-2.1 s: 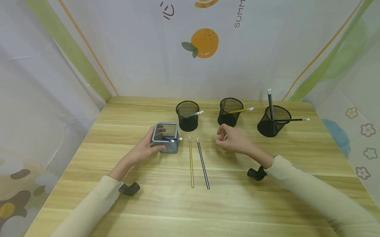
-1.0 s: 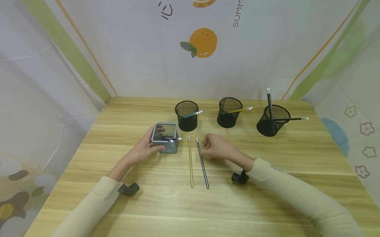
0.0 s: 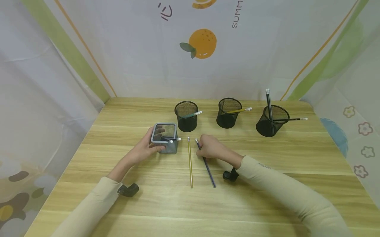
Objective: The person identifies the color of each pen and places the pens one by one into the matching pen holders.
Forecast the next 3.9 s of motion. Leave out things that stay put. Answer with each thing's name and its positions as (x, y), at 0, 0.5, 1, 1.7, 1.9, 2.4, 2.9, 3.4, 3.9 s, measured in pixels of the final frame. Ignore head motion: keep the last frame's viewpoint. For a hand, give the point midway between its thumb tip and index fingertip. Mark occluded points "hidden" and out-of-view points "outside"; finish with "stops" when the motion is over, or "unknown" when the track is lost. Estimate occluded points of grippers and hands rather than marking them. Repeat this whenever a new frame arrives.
dark blue pencil: (205, 163) (207, 161) (209, 154) (205, 146) (205, 143) (206, 135) (204, 127) (202, 120) (199, 113)
right hand: (200, 151) (200, 149) (201, 140) (199, 133) (198, 130) (202, 121) (202, 114) (202, 108) (200, 102)

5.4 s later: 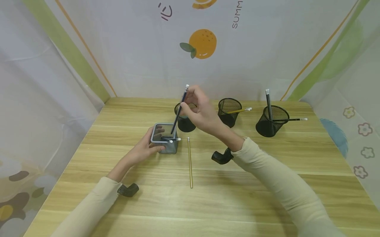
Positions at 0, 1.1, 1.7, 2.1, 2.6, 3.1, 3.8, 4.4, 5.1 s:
dark blue pencil: (180, 110) (174, 130) stops
right hand: (180, 102) (176, 110) (192, 104) (201, 107) (209, 111) (210, 122) (206, 132) (205, 135) (197, 140)

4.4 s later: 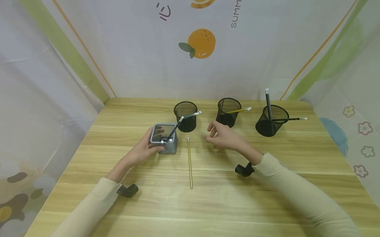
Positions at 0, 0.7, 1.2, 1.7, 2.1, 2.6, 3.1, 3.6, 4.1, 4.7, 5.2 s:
yellow pencil: (189, 163) (189, 163) (189, 163) (190, 163) (193, 163) (195, 163) (201, 160) (208, 157) (214, 152) (220, 145) (224, 133)
right hand: (204, 135) (196, 140) (190, 149) (186, 153) (188, 152) (190, 153) (195, 149) (200, 145) (206, 139) (212, 130) (218, 118)

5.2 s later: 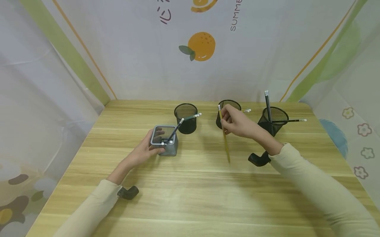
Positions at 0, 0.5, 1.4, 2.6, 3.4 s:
yellow pencil: (224, 134) (229, 123) (237, 95) (231, 104) (223, 112)
right hand: (218, 119) (226, 108) (238, 84) (231, 95) unknown

